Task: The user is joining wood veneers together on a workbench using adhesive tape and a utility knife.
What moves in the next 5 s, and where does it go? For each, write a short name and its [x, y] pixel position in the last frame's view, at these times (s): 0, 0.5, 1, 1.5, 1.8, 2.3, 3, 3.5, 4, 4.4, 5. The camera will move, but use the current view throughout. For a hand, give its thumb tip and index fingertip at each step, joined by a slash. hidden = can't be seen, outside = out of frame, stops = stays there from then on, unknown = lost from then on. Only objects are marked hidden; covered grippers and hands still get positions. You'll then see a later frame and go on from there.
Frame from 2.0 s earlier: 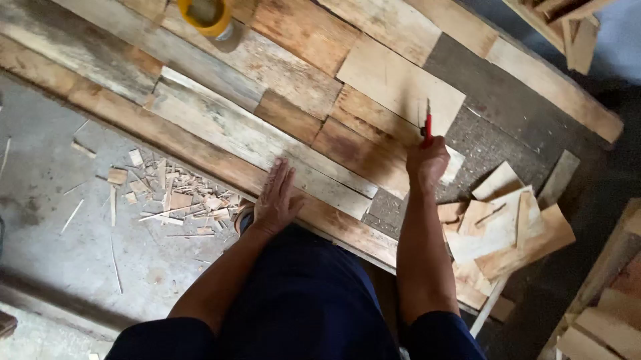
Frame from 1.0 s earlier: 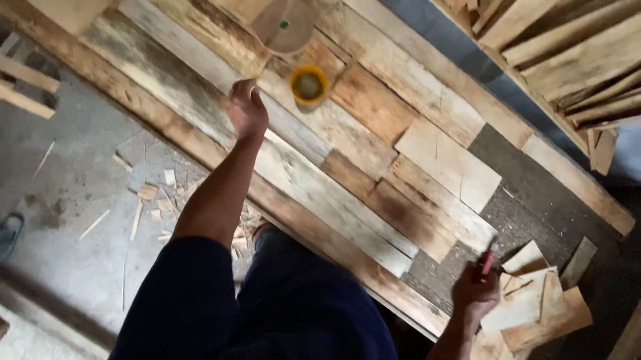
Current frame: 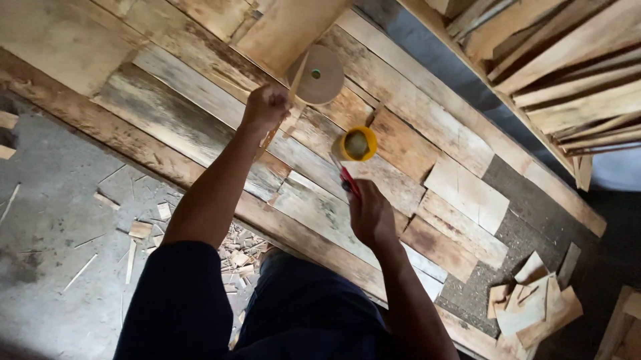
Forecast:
red utility knife: [347, 178] [296, 130] [287, 127] [348, 189] [402, 184] [402, 184] hidden hidden [400, 203] stops
strip of brown paper tape: [272, 132] [265, 154] [269, 160] [261, 171] [298, 192] [354, 203] [372, 150] [362, 145] [387, 165] [390, 150] [361, 147]
left hand: [289, 103]/[286, 99] [279, 122]/[285, 110] [279, 129]/[288, 115] [259, 133]/[253, 117] [278, 163]/[278, 162] [338, 174]/[334, 164] [355, 128]/[346, 113] [368, 149]/[324, 139] [368, 147]/[328, 138] [353, 149]/[334, 138] [364, 149]/[331, 146]
right hand: [351, 194]/[350, 183] [307, 142]/[308, 136] [306, 140]/[304, 137] [357, 200]/[354, 193] [401, 198]/[406, 194] [398, 187]/[402, 189] [388, 160]/[391, 157] [377, 151]/[385, 149] [417, 171]/[419, 170] [404, 151]/[411, 148] [389, 161]/[394, 157]

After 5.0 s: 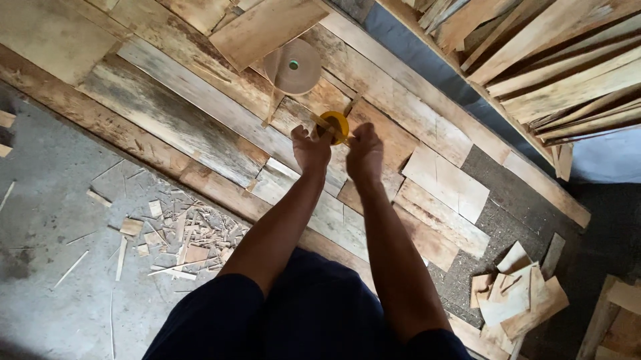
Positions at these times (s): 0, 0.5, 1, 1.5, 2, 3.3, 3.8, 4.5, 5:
strip of brown paper tape: [329, 126] [357, 124] [327, 124] [360, 141] [343, 123] [303, 120] [310, 119] [306, 128] [303, 130]
left hand: [333, 129]/[303, 129] [322, 130]/[306, 127] [335, 129]/[300, 128] [325, 119]/[299, 125] [324, 118]/[315, 110] [282, 118]/[269, 119] [292, 119]/[280, 118] [287, 128]/[274, 130] [284, 135]/[270, 134]
right hand: [354, 137]/[358, 132] [380, 133]/[386, 131] [348, 136]/[355, 132] [385, 147]/[392, 142] [366, 125]/[373, 116] [334, 158]/[334, 117] [335, 157]/[331, 113] [341, 147]/[332, 115] [337, 141]/[333, 111]

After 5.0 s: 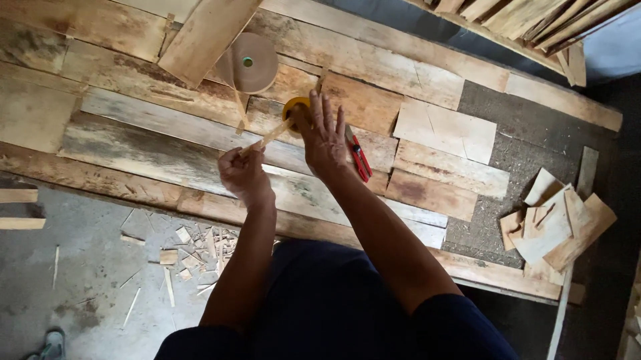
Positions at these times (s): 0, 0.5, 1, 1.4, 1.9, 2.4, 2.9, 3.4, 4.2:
red utility knife: [359, 156] [356, 139] [357, 136] [403, 140] [490, 236] [497, 239] stops
strip of brown paper tape: [272, 134] [212, 176] [228, 184] [276, 187] [342, 188] [384, 200] [392, 196] stops
left hand: [255, 146]/[240, 149] [201, 176]/[171, 162] [231, 186]/[208, 166] [272, 189]/[263, 167] [345, 186]/[339, 173] [382, 200]/[378, 189] [384, 198]/[375, 189] [387, 194]/[375, 188] [383, 195]/[377, 193]
right hand: [310, 135]/[296, 106] [345, 158]/[355, 135] [354, 136]/[363, 136] [398, 144]/[405, 143] [487, 234]/[496, 239] [488, 215]/[487, 215] [410, 198]/[407, 192] [399, 191]/[397, 181] [406, 183]/[406, 182]

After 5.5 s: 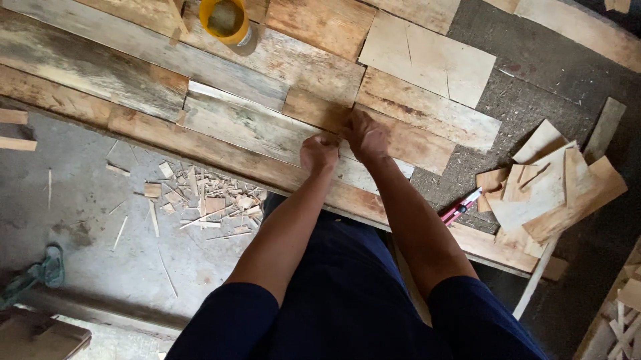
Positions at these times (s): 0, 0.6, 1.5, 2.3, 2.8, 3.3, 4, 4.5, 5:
red utility knife: [461, 207] [461, 207] [461, 207] [461, 207] [463, 208] [460, 197] [352, 154] [347, 149] [350, 149]
strip of brown paper tape: [340, 139] [342, 141] [335, 152] [338, 148] [331, 156] [328, 160] [331, 151] stops
left hand: [334, 141]/[331, 141] [339, 140]/[332, 147] [323, 143]/[321, 151] [326, 147]/[321, 147] [329, 148]/[322, 143] stops
right hand: [342, 130]/[345, 120] [347, 127]/[356, 119] [344, 132]/[350, 127] [346, 138]/[353, 127] [453, 204]/[475, 207] [452, 202]/[458, 201] [355, 158]/[355, 149] [356, 151]/[351, 144] [362, 152]/[355, 148]

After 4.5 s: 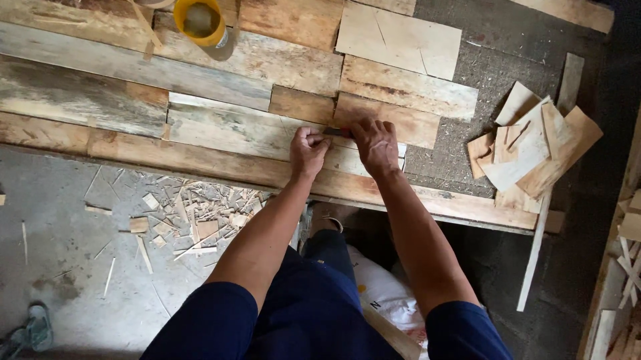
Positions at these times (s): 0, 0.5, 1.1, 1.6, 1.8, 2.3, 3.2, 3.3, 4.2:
red utility knife: [347, 133] [349, 133] [369, 135] [450, 157] [444, 155] [452, 169] stops
strip of brown paper tape: [327, 141] [329, 141] [324, 151] [307, 156] [282, 157] [236, 212] [218, 219] [223, 218] [304, 193]
left hand: [328, 139]/[318, 132] [329, 139]/[319, 132] [323, 138]/[315, 133] [294, 132]/[294, 128] [267, 141]/[266, 137] [217, 199]/[222, 191] [202, 214]/[202, 206] [209, 211]/[206, 203] [305, 200]/[300, 176]
right hand: [355, 133]/[349, 128] [361, 135]/[352, 132] [375, 141]/[365, 135] [443, 166]/[458, 165] [437, 151]/[437, 159] [352, 95]/[361, 76] [378, 98]/[383, 83] [386, 105]/[386, 94] [310, 198]/[313, 180]

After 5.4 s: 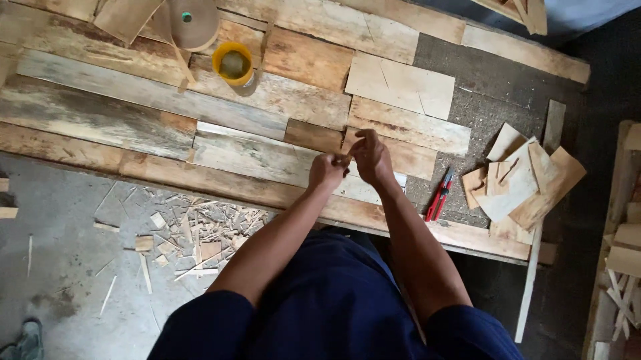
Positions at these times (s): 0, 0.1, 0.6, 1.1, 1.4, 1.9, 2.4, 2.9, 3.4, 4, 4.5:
strip of brown paper tape: [346, 158] [347, 152] [350, 140] [354, 126] [353, 126] [351, 129] [353, 128] [354, 125] stops
left hand: [350, 158]/[348, 164] [353, 150]/[351, 158] [350, 145]/[351, 151] [353, 132]/[351, 143] [351, 142]/[347, 142] [342, 143]/[331, 146] [344, 138]/[339, 148] [347, 139]/[335, 151] [345, 137]/[335, 143] [330, 122]/[335, 136] [328, 125]/[331, 140]
right hand: [355, 149]/[358, 135] [357, 143]/[360, 128] [357, 132]/[359, 119] [358, 118]/[359, 101] [357, 115]/[357, 103] [359, 114]/[358, 101] [355, 117]/[357, 102] [366, 114]/[370, 110] [361, 114]/[370, 108] [352, 126]/[365, 109] [353, 131]/[362, 114]

